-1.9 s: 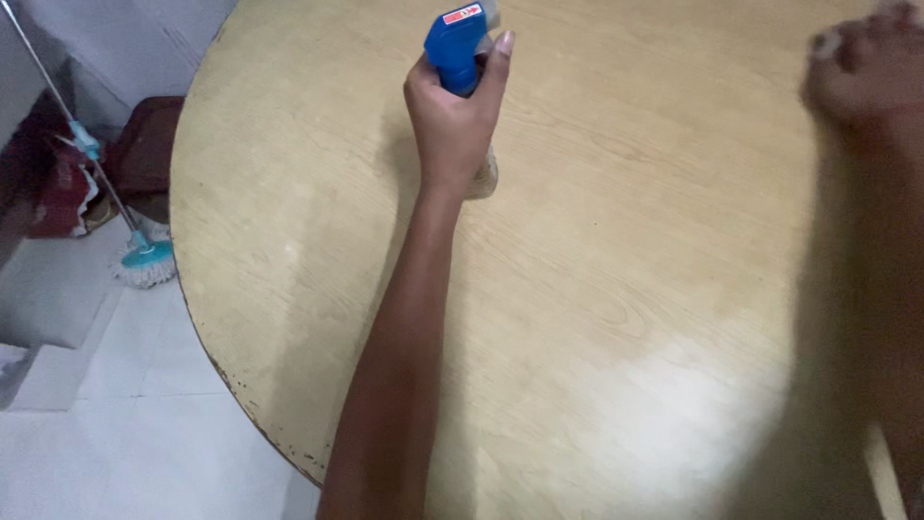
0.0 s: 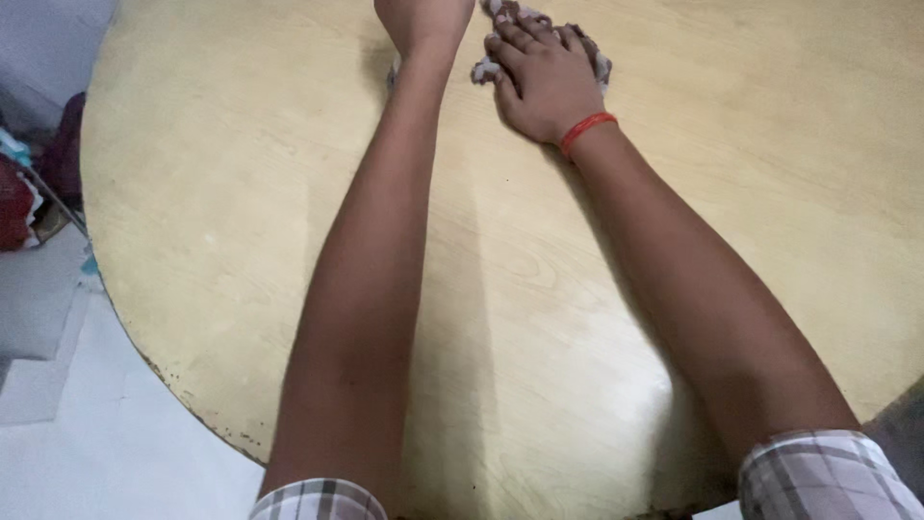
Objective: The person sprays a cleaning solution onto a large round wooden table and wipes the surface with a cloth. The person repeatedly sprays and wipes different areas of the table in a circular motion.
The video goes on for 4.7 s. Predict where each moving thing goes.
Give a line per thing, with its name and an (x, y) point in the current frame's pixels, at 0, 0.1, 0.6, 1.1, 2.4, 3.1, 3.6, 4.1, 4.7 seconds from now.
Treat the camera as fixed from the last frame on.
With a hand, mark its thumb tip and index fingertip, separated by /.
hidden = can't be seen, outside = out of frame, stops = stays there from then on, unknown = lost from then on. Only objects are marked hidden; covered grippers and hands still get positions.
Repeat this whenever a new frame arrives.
clear spray bottle with blue nozzle: (404, 36) (392, 36) (361, 38) (390, 29) (457, 7) (380, 52) (301, 39) (279, 82) (234, 113)
brown and white patterned cloth: (543, 49) (530, 52) (652, 49) (813, 44) (879, 48) (631, 58) (353, 149) (680, 16) (420, 324)
left hand: outside outside outside outside (457, 65)/(447, 33) (399, 68)/(376, 60) (317, 55)/(294, 44) (299, 91)/(280, 86) (246, 119)/(217, 103)
right hand: (501, 78)/(492, 38) (474, 94)/(461, 54) unknown

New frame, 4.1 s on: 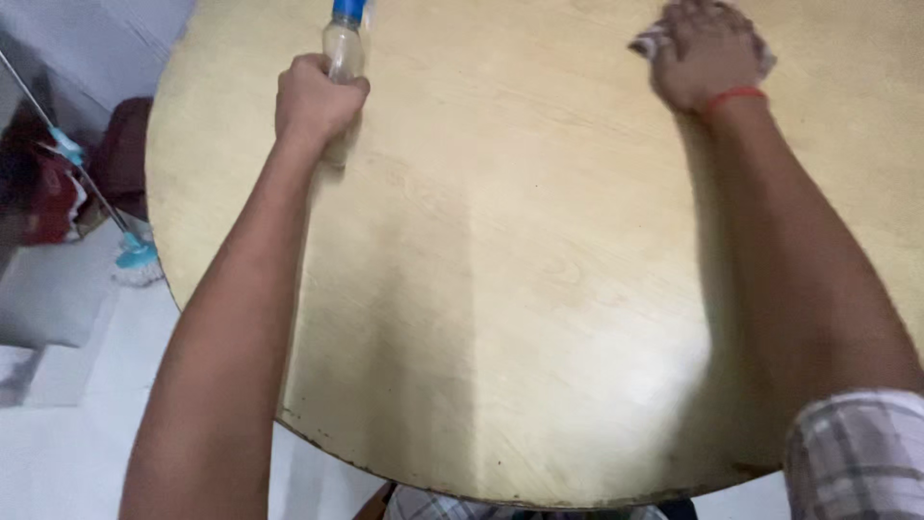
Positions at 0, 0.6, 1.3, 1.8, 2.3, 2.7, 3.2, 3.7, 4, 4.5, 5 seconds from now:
clear spray bottle with blue nozzle: (342, 75) (301, 100) (164, 103) (215, 134) (256, 100) (275, 74) (349, 80) (402, 92) (417, 90) (434, 95) (429, 89)
brown and white patterned cloth: (703, 36) (455, 290) (356, 92) (586, 111) (266, 314) (352, 96) (724, 6) (879, 115) (661, 198) (635, 74) outside
left hand: (360, 84)/(342, 79) (312, 105)/(287, 90) (192, 94)/(170, 95) (232, 120)/(217, 115) (273, 96)/(250, 84) (292, 86)/(265, 69) (364, 97)/(345, 93) (416, 109)/(396, 107) (433, 104)/(415, 107) (447, 105)/(427, 105) (450, 93)/(431, 97)
right hand: (658, 42)/(670, 8) (437, 334)/(400, 286) (323, 114)/(325, 75) (557, 129)/(551, 70) (204, 400)/(198, 382) (315, 116)/(308, 88) (681, 9)/outside (832, 119)/(867, 63) (626, 229)/(611, 176) (583, 77)/(577, 23) (917, 138)/outside

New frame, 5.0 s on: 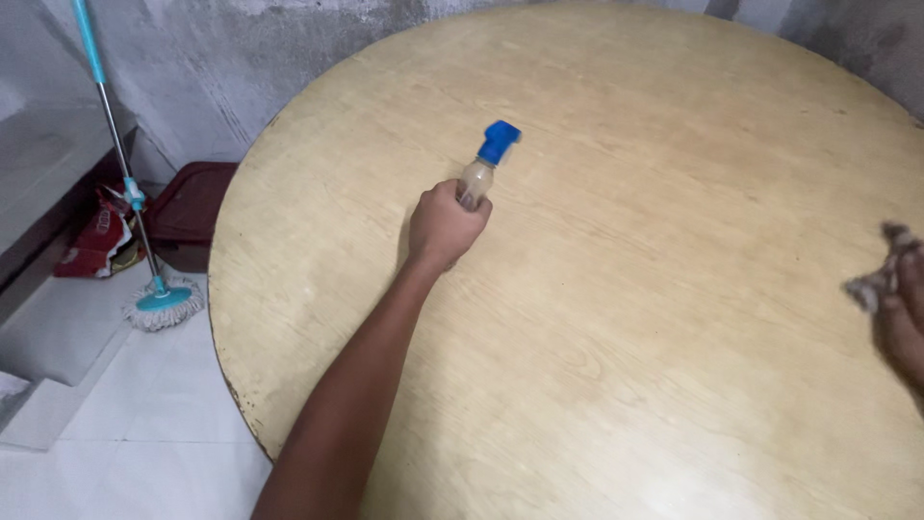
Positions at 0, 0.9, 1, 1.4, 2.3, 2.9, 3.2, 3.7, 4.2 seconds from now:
clear spray bottle with blue nozzle: (471, 194) (523, 216) (527, 216) (531, 216) (515, 189) (531, 221) (516, 227) (501, 214) (485, 214)
brown and white patterned cloth: (892, 277) (694, 187) (778, 191) (790, 279) (861, 232) (699, 374) (728, 209) (922, 312) (551, 259)
left hand: (487, 199)/(470, 199) (532, 230)/(514, 223) (532, 234)/(517, 227) (550, 239)/(529, 217) (552, 184)/(547, 151) (597, 209)/(566, 202) (587, 219)/(553, 222) (560, 199)/(527, 209) (546, 182)/(507, 209)
right hand: (865, 277)/(877, 237) (667, 192)/(678, 152) (742, 194)/(761, 154) (752, 289)/(758, 243) (817, 229)/(827, 190) (661, 422)/(649, 338) (672, 214)/(682, 185) (855, 319)/(891, 264) (518, 280)/(506, 238)

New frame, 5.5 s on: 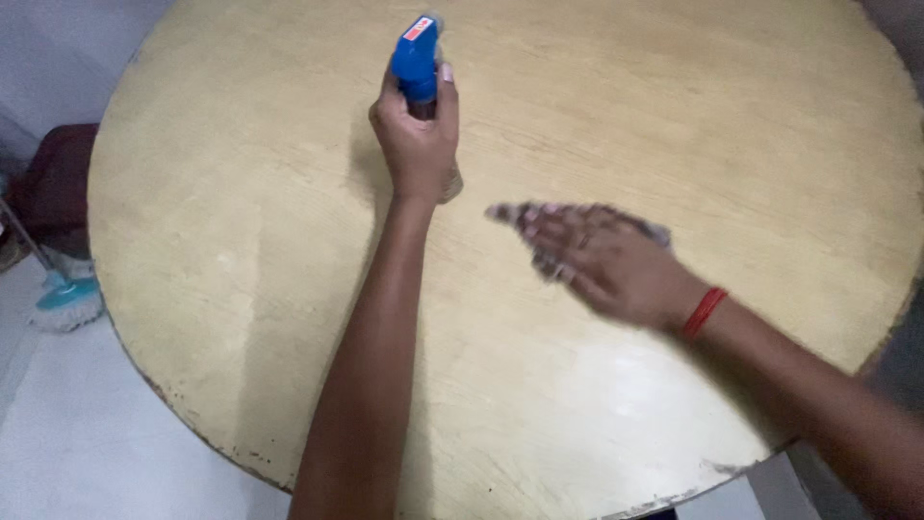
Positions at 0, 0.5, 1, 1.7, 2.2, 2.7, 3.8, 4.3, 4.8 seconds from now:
clear spray bottle with blue nozzle: (429, 118) (431, 115) (429, 119) (407, 113) (355, 92) (369, 75) (386, 80) (387, 242) (371, 80)
brown and white patterned cloth: (577, 238) (827, 301) (673, 271) (432, 114) (221, 289) (538, 64) (245, 311) (277, 125) (610, 46)
left hand: (447, 67)/(435, 50) (449, 64)/(443, 56) (446, 67)/(441, 50) (427, 70)/(405, 56) outside/(367, 26) outside/(383, 22) outside/(418, 1) (458, 36)/outside (416, 4)/(392, 3)
right hand: (560, 254)/(531, 221) (777, 327)/(761, 281) (649, 298)/(626, 244) (384, 155)/(384, 120) (206, 325)/(166, 292) (499, 61)/(502, 38) (237, 362)/(186, 329) (244, 147)/(221, 115) (592, 101)/(597, 68)

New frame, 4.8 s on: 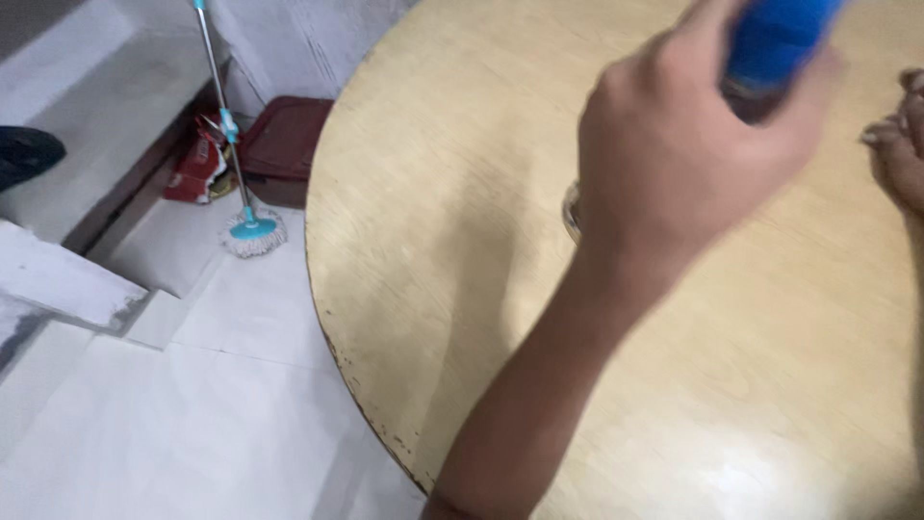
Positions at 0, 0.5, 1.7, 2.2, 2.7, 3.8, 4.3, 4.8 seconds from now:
clear spray bottle with blue nozzle: (700, 130) (660, 132) (629, 148) (621, 143) (624, 147) (711, 108) (719, 124) (608, 268)
brown and white patterned cloth: (901, 118) (690, 439) (662, 402) outside outside (819, 111) (662, 223) (461, 366)
left hand: (822, 61)/(769, 54) (725, 68)/(696, 102) (679, 97)/(667, 82) (664, 93)/(647, 110) (670, 93)/(657, 92) outside/(807, 81) outside/(819, 76) outside/(870, 117)
right hand: (851, 177)/(867, 140) (675, 474)/(627, 421) (631, 455)/(590, 382) (869, 172)/(860, 158) outside (741, 77)/(760, 72) (846, 256)/(869, 217) (432, 422)/(398, 362)

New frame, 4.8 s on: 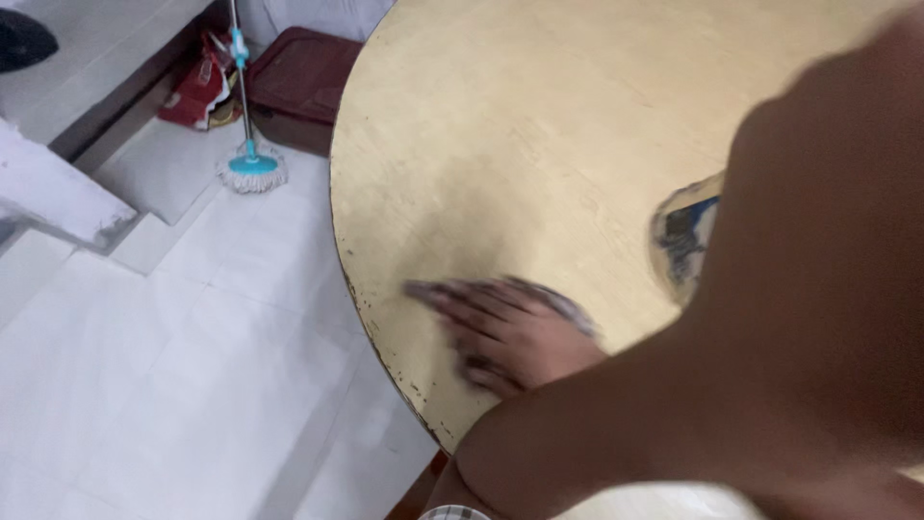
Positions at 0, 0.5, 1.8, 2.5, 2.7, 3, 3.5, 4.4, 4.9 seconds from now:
clear spray bottle with blue nozzle: (700, 238) hidden (693, 156) (669, 149) (658, 176) (659, 188) (644, 185) (614, 166) (605, 161)
brown and white patterned cloth: (498, 325) (543, 109) (773, 296) (840, 208) outside outside (527, 341) outside outside
right hand: (465, 373)/(438, 314) (494, 118)/(504, 84) (718, 317)/(720, 241) (777, 210)/(813, 161) (905, 273)/outside outside (482, 393)/(455, 341) outside outside/(727, 491)

